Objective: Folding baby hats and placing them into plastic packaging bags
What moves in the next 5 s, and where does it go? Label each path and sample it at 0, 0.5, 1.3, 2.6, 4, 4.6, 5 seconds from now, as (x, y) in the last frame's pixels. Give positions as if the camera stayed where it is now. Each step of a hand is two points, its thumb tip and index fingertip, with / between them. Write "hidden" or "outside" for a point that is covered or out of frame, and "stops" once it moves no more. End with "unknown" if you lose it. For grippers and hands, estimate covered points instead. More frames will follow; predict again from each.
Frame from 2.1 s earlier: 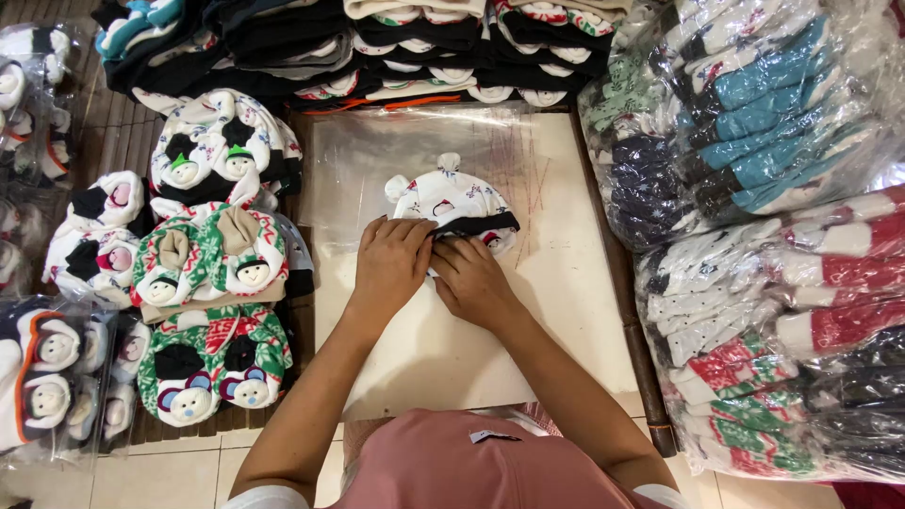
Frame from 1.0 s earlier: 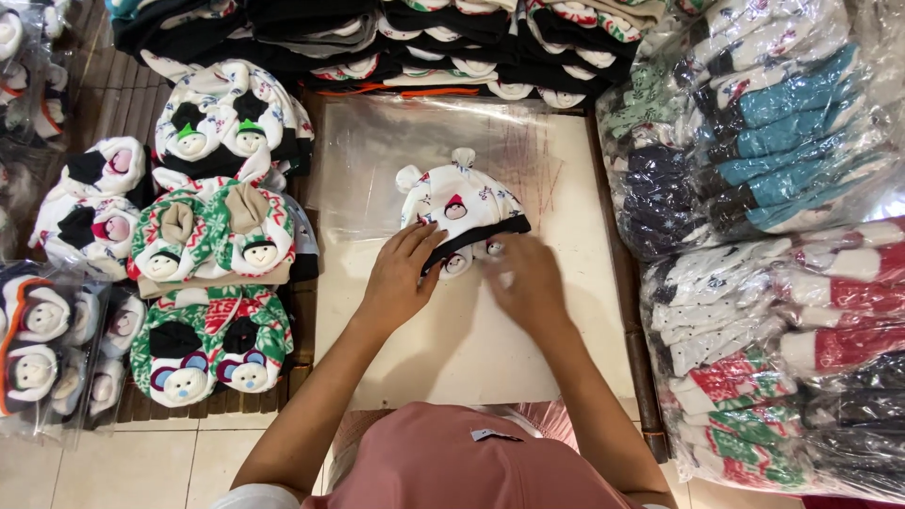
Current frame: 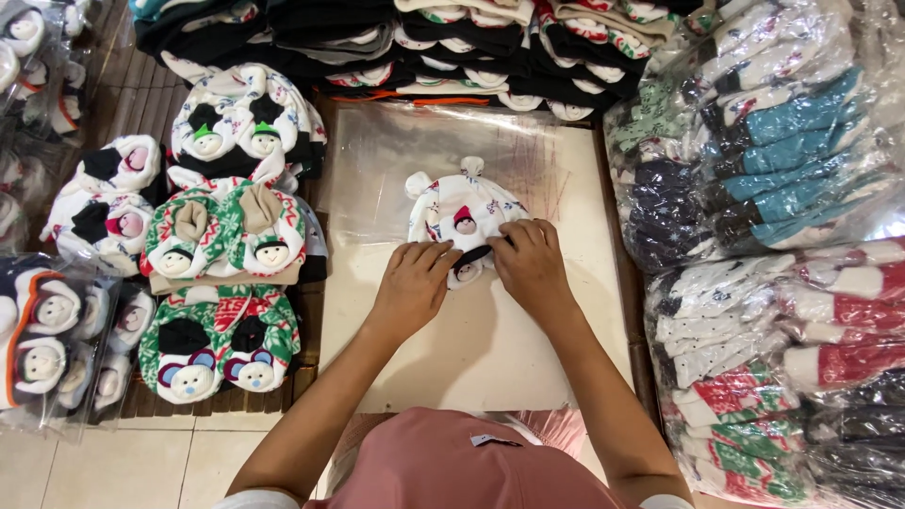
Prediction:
white baby hat with black brim and booties: (468, 223) (470, 224) (452, 224) (471, 225) (465, 228) (463, 220) (553, 202)
left hand: (445, 276)/(459, 253) (461, 286)/(472, 257) (509, 309)/(497, 252) (438, 247)/(406, 216) (438, 260)/(394, 216) (458, 243)/(428, 189) (492, 210)/(488, 178)
right hand: (496, 248)/(491, 242) (515, 237)/(519, 226) (444, 184)/(443, 179) (497, 224)/(535, 223) (475, 247)/(523, 194) (454, 274)/(464, 237) (566, 221)/(575, 215)

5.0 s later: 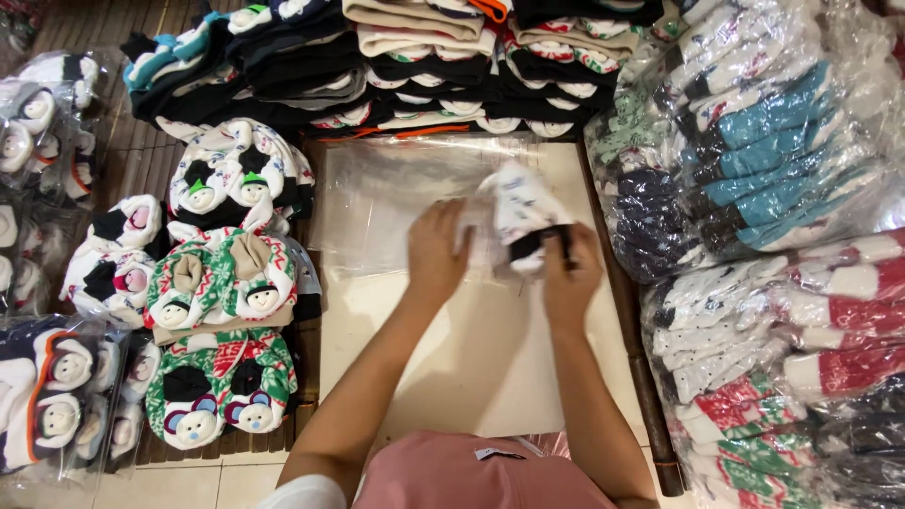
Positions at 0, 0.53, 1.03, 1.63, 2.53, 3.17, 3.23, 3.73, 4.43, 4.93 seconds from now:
white baby hat with black brim and booties: (530, 219) (591, 272) (588, 305) (591, 303) (503, 332) (501, 313) (492, 323) (488, 282) (503, 273) (460, 301)
clear plastic bag: hidden hidden (422, 251) (414, 232) (439, 245) (445, 251) (447, 252) (469, 264) (490, 256) (473, 285)
left hand: (473, 232)/(465, 201) (442, 317)/(456, 305) (393, 324)/(404, 304) (422, 297)/(434, 278) (431, 318)/(436, 254) (439, 297)/(454, 287) (445, 301)/(459, 290) (500, 341)/(511, 321) (487, 342)/(474, 278) (418, 324)/(421, 301)
right hand: (546, 237)/(553, 230) (613, 306)/(620, 298) (617, 335)/(621, 322) (624, 334)/(621, 338) (542, 360)/(543, 341) (531, 346)/(534, 327) (521, 349)/(523, 331) (517, 331)/(521, 317) (539, 296)/(536, 281) (436, 371)/(460, 313)

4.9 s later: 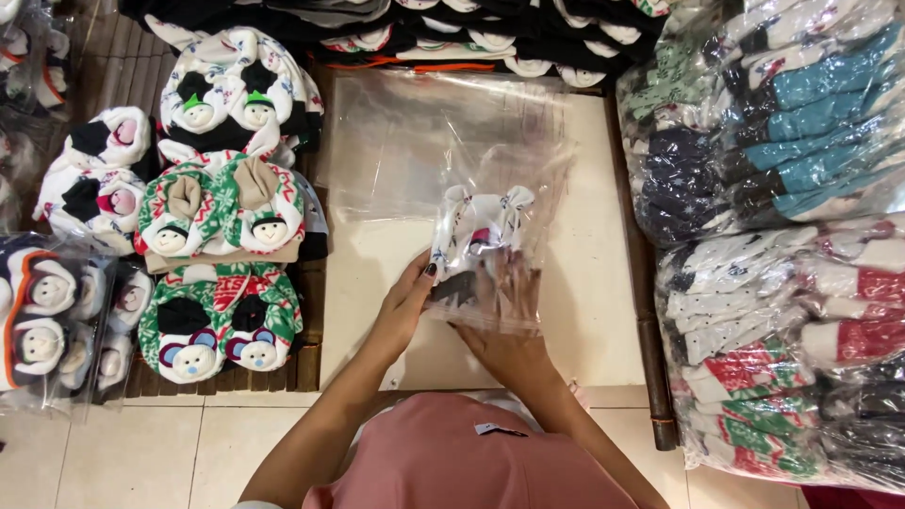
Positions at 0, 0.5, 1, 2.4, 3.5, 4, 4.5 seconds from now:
white baby hat with black brim and booties: (481, 247) (490, 241) (484, 240) (488, 204) (490, 213) stops
clear plastic bag: (492, 233) (493, 231) (488, 229) (487, 200) (492, 245) stops
left hand: (430, 269)/(433, 247) (437, 292)/(423, 251) (447, 333)/(421, 259) (424, 216)/(424, 203) (445, 318)/(447, 308) (448, 320)/(454, 308) (425, 200)/(413, 180)
right hand: (447, 317)/(477, 260) (462, 308)/(457, 269) (522, 345)/(530, 358) (557, 216)/(553, 207) (478, 373)/(471, 350) (456, 288)/(452, 243) (452, 295)/(454, 242)

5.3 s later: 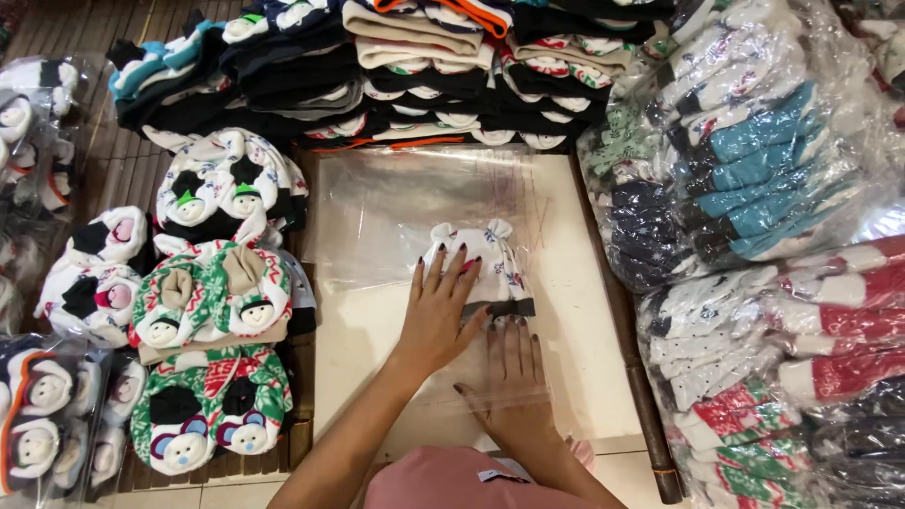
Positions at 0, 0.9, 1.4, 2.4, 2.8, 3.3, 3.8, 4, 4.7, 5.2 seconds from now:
white baby hat with black brim and booties: (478, 273) (472, 276) (461, 275) (471, 280) (472, 277) (473, 279) (471, 275) (474, 267) (472, 301) (471, 305)
clear plastic bag: (484, 304) (467, 303) (463, 310) (473, 312) (476, 308) (477, 310) (475, 301) (474, 274) (472, 301) (471, 305)
left hand: (487, 309)/(480, 261) (516, 330)/(513, 276) (489, 309)/(489, 255) (443, 301)/(434, 255) (400, 350)/(400, 345) (415, 355)/(416, 348) (402, 337)/(405, 333) (401, 309)/(401, 298) (402, 357)/(399, 329) (418, 349)/(407, 315)
right hand: (457, 383)/(495, 328) (522, 237)/(526, 234) (500, 257)/(511, 216) (499, 293)/(513, 244) (560, 330)/(555, 325) (549, 330)/(546, 327) (556, 324)/(551, 319) (551, 295)/(548, 288) (559, 336)/(558, 318) (526, 326)/(530, 308)

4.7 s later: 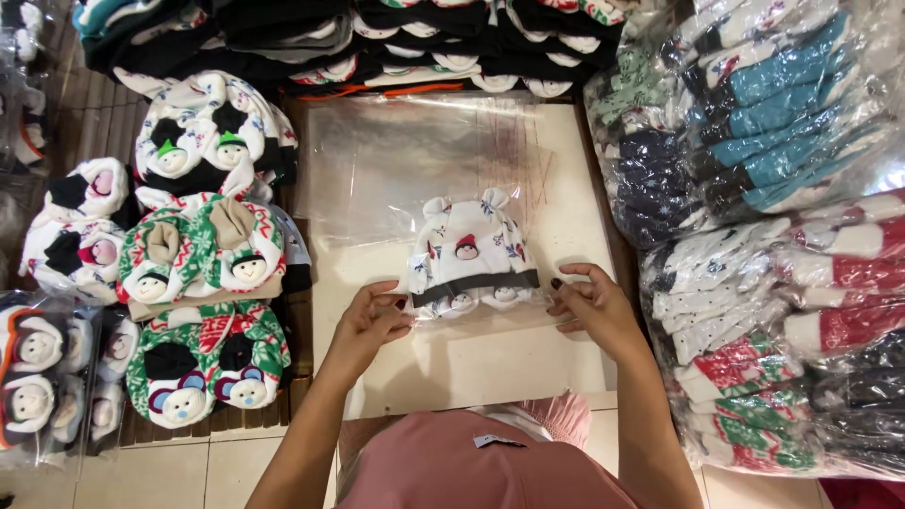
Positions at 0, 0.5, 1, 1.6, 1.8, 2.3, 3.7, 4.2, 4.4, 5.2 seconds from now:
white baby hat with black brim and booties: (471, 256) (470, 260) (468, 286) (398, 274) (93, 199) outside outside outside stops
clear plastic bag: (471, 256) (470, 260) (468, 286) (400, 272) (98, 197) outside outside outside stops
clear plastic bag: hidden hidden hidden hidden hidden hidden hidden (433, 181) (430, 179) (457, 290)
left hand: (399, 313)/(396, 286) (415, 305)/(404, 271) (412, 332)/(420, 306) (338, 330)/(343, 310) (68, 309)/(52, 293) outside outside (395, 344)/(401, 328) (427, 349)/(437, 336) (444, 263)/(432, 228)
right hand: (560, 291)/(559, 274) (526, 282)/(531, 263) (537, 321)/(545, 298) (514, 315)/(531, 275) (520, 311)/(531, 278) (510, 313)/(510, 287) (512, 310)/(506, 300) (497, 237)/(483, 204) (479, 235)/(473, 220) (455, 299)/(460, 281)

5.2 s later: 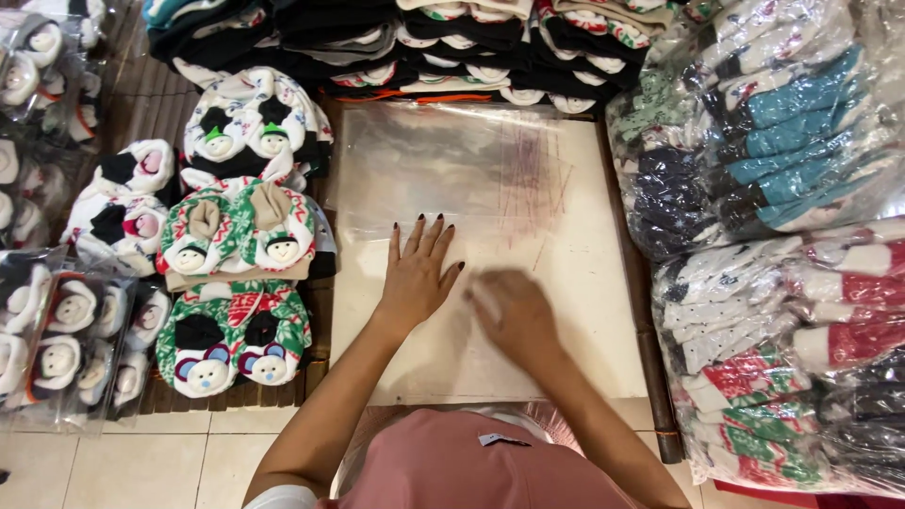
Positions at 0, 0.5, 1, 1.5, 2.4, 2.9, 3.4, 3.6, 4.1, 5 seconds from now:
left hand: (461, 264)/(453, 229) (461, 262)/(450, 220) (473, 336)/(467, 288) (470, 342)/(462, 295) (470, 342)/(462, 293) (470, 340)/(463, 293) (473, 342)/(464, 294) (472, 342)/(464, 294) (473, 340)/(465, 293) (278, 248)/(262, 209)
right hand: (471, 298)/(477, 281) (497, 255)/(512, 222) (496, 235)/(511, 200) (496, 285)/(507, 249) (516, 291)/(523, 257) (558, 298)/(572, 259) (594, 319)/(609, 278) (594, 312)/(607, 275) (608, 323)/(617, 285) (514, 315)/(506, 308)

